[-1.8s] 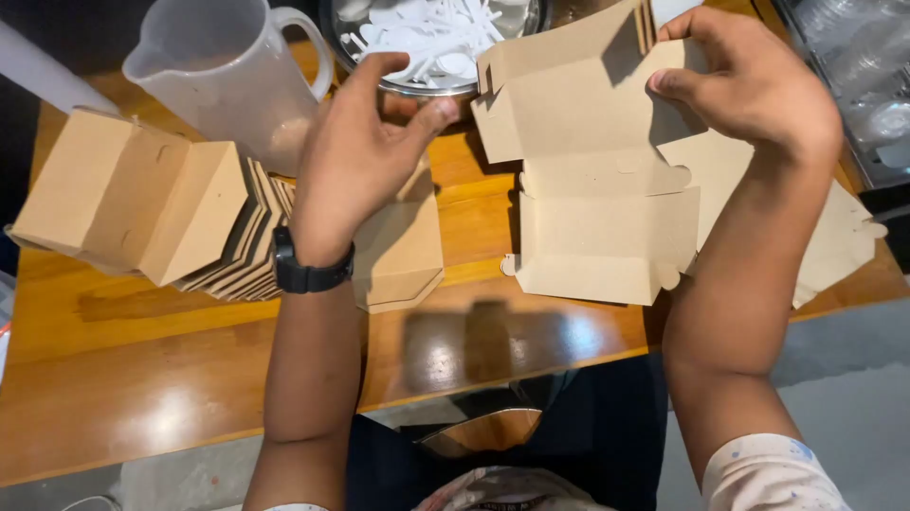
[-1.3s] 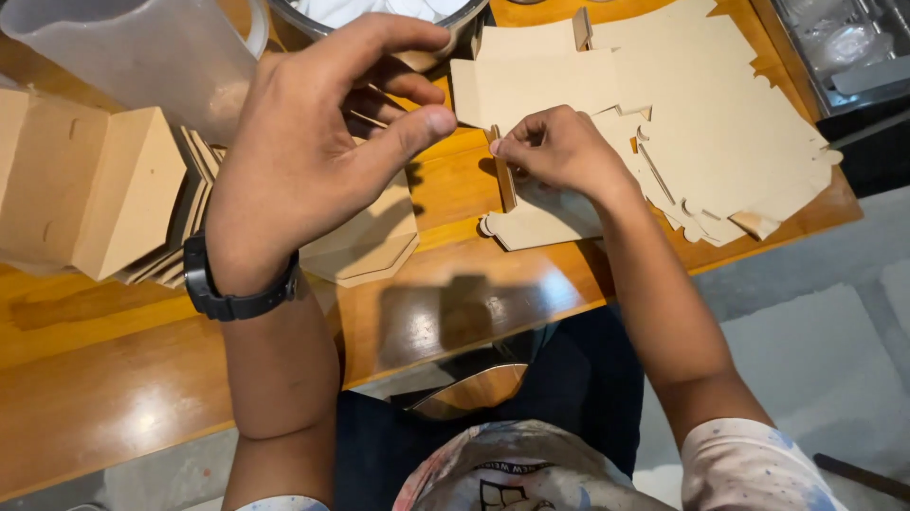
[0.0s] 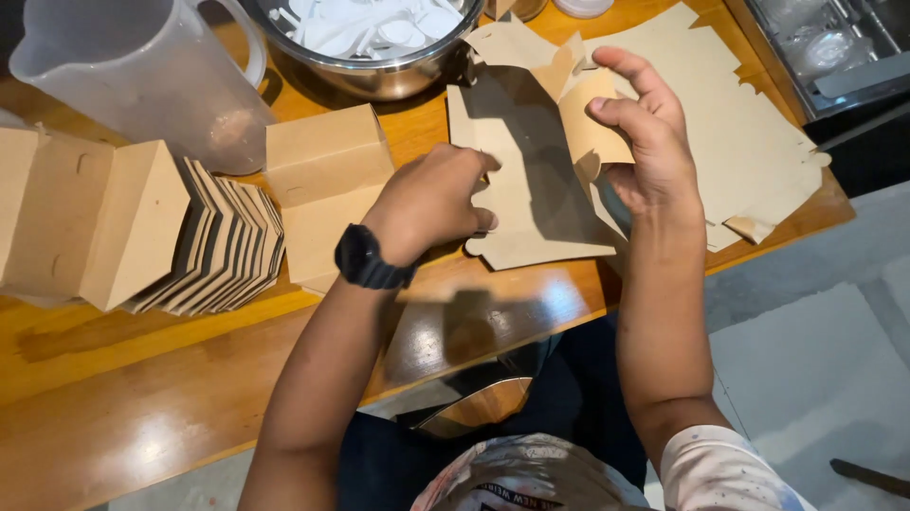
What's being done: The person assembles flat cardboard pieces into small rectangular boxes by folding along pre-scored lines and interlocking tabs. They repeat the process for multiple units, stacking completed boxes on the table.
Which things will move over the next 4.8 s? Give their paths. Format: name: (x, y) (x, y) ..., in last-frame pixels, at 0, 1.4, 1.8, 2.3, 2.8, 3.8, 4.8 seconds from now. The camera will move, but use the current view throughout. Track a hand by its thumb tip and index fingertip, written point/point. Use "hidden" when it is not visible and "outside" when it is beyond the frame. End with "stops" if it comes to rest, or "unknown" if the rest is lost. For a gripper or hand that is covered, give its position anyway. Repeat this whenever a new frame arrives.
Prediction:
brown cardboard box blank: (583, 121) (381, 26) (425, 43) (474, 34) (478, 66) (458, 52) (400, 14)
stack of creased cardboard blanks: (537, 192) (499, 208) stops
left hand: (488, 225)/(493, 166) (295, 25)/outside (414, 81)/(430, 45) (468, 65)/(472, 42) (446, 57)/(441, 46) (432, 50)/(416, 25) (416, 49)/(415, 7)
right hand: (593, 108)/(598, 59) (428, 181)/(434, 13) (513, 77)/outside (473, 37)/outside outside outside (463, 63)/(503, 58)

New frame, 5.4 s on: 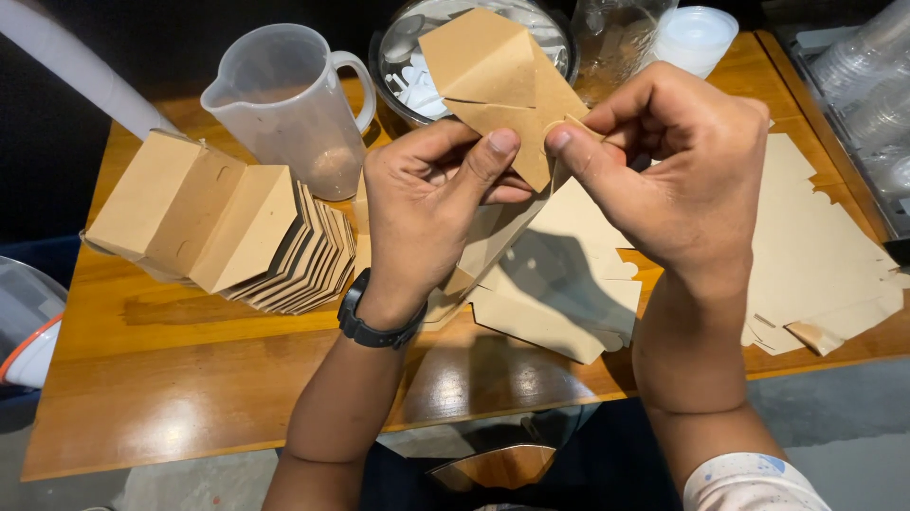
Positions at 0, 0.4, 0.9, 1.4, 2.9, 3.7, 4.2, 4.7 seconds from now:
brown cardboard box blank: (500, 111) (492, 100) (503, 90) (542, 108) (445, 96) (450, 73) (458, 74) (459, 90)
left hand: (508, 137)/(517, 135) (498, 128)/(507, 143) (500, 138)/(508, 135) (542, 211)/(549, 245) (427, 104)/(418, 93) (489, 142)/(463, 97) (492, 136)/(471, 86) (497, 135)/(480, 102)
right hand: (551, 122)/(595, 145) (539, 132)/(577, 111) (535, 132)/(567, 145) (726, 101)/outside (558, 132)/(548, 110) (546, 104)/(572, 122) (525, 118)/(564, 109) (555, 100)/(571, 106)

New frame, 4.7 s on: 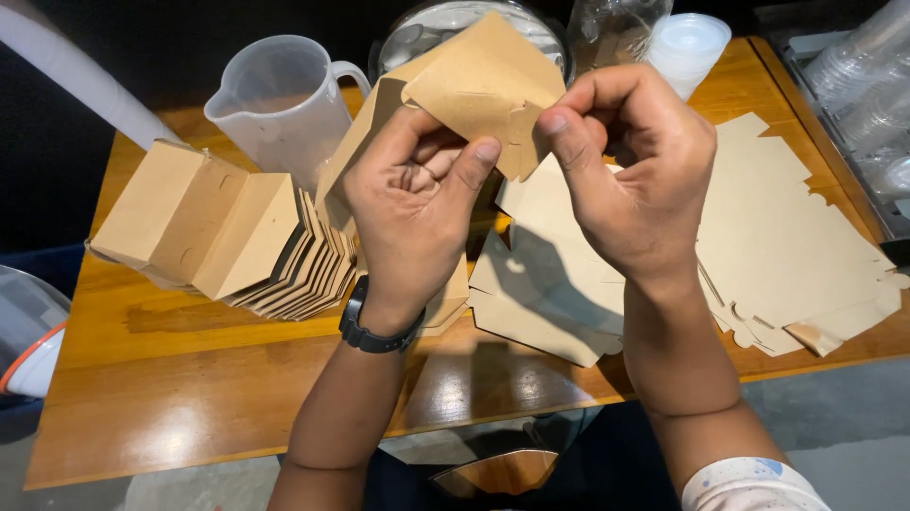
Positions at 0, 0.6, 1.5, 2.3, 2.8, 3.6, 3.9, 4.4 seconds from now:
brown cardboard box blank: (455, 99) (449, 107) (497, 114) (468, 87) (442, 143) (438, 126) (441, 128) (435, 121)
left hand: (493, 143)/(476, 111) (507, 156)/(477, 106) (486, 177)/(496, 176) (521, 185)/(513, 202) (511, 151)/(490, 120) (514, 173)/(492, 131) (512, 166)/(508, 137) (499, 162)/(487, 137)
right hand: (548, 108)/(564, 114) (555, 118)/(567, 127) (592, 133)/(578, 89) (571, 157)/(534, 172) (538, 113)/(571, 122) (551, 112)/(572, 114) (544, 115)/(568, 118) (541, 113)/(566, 115)

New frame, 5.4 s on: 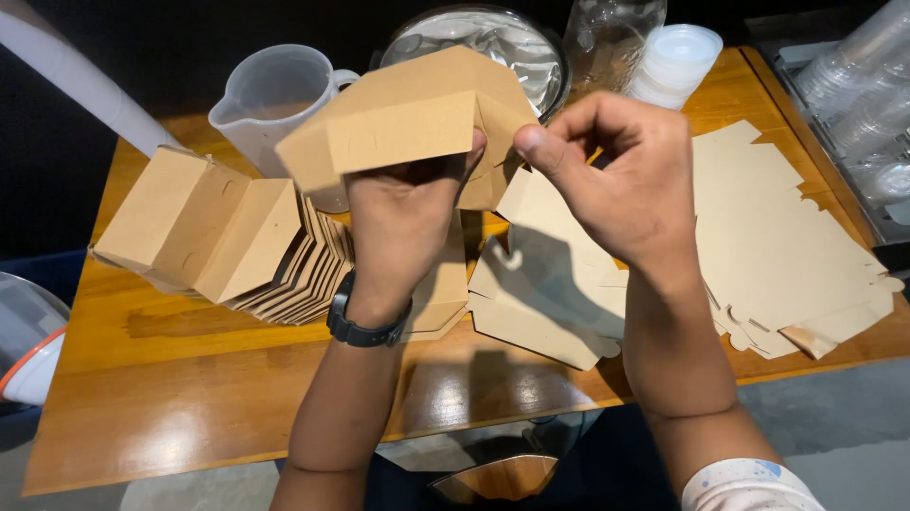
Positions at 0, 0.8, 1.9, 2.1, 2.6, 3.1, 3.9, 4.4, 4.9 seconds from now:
brown cardboard box blank: (419, 121) (565, 123) (471, 148) (482, 139) (423, 98) (407, 106) (410, 142) (397, 156) (419, 148)
left hand: (482, 140)/(462, 117) (505, 174)/(526, 184) (441, 116)/(435, 107) (441, 117)/(431, 93) (492, 137)/(481, 133) (500, 145)/(492, 129) (474, 175)/(459, 147) (465, 180)/(452, 175) (477, 159)/(468, 145)
right hand: (521, 133)/(541, 152) (683, 66)/(699, 28) (482, 203)/(524, 94) (508, 134)/(529, 114) (538, 123)/(547, 108) (538, 120)/(527, 119) (527, 157)/(523, 146) (515, 207)/(529, 165) (513, 152)/(519, 145)

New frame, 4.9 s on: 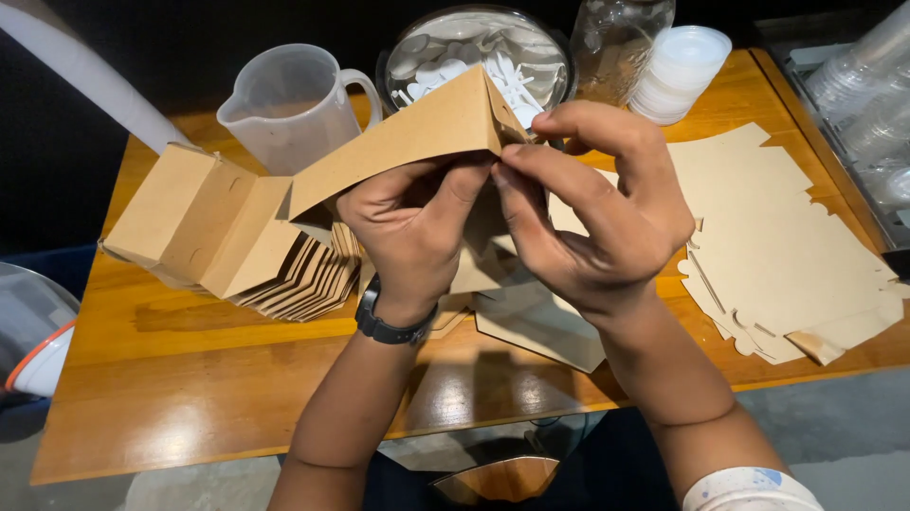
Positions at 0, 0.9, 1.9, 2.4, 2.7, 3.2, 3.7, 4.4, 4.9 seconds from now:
brown cardboard box blank: (419, 149) (451, 140) (418, 128) (406, 103) (461, 62) (467, 70) (424, 104) (388, 114) (399, 109)
left hand: (477, 160)/(469, 147) (473, 145)/(486, 138) (390, 89)/(439, 81) (502, 142)/(493, 157) (497, 133)/(495, 85) (523, 162)/(493, 125) (493, 142)/(470, 135) (503, 144)/(481, 95) (492, 139)/(492, 125)
right hand: (512, 153)/(518, 146) (508, 135)/(539, 86) (498, 184)/(473, 149) (503, 161)/(523, 150) (597, 94)/(595, 100) (613, 88)/(611, 71) (561, 101)/(552, 95) (534, 126)/(524, 121) (544, 113)/(544, 121)

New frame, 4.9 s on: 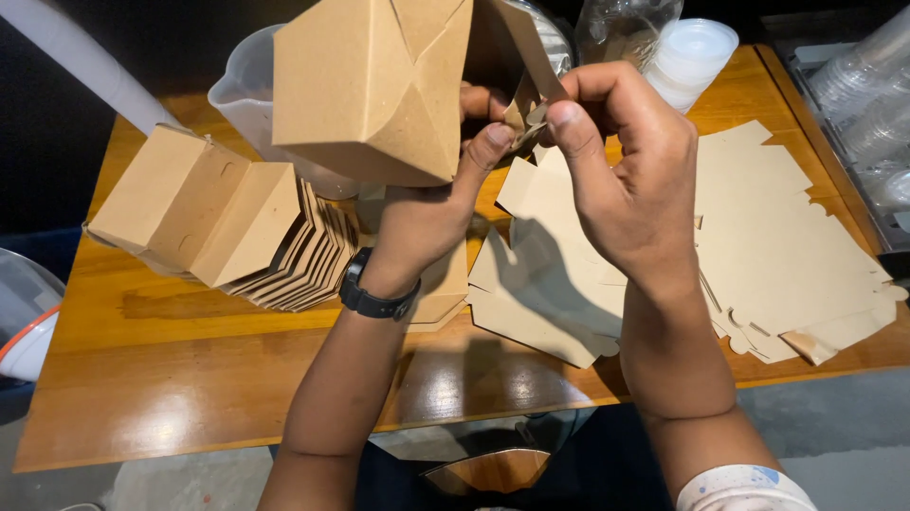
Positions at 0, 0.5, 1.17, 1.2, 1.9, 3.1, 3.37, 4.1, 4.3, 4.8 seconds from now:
brown cardboard box blank: (405, 92) (436, 60) outside outside (391, 74) (381, 143) (382, 179) (391, 73) (428, 82) (460, 102)
left hand: (502, 128)/(501, 113) (504, 117)/(507, 111) (480, 113)/(478, 107) (474, 112)/(471, 108) (491, 118)/(487, 97) (503, 132)/(502, 103) (480, 138)/(485, 113) (458, 122)/(473, 113) (454, 118)/(450, 84) (434, 119)/(472, 127)
right hand: (559, 101)/(558, 110) (551, 108)/(560, 126) (608, 62)/(604, 72) (612, 59)/(610, 68) (552, 95)/(545, 98) (526, 119)/(525, 106) (512, 156)/(564, 101) (504, 158)/(505, 118) (479, 229)/(529, 75) (529, 113)/(569, 25)

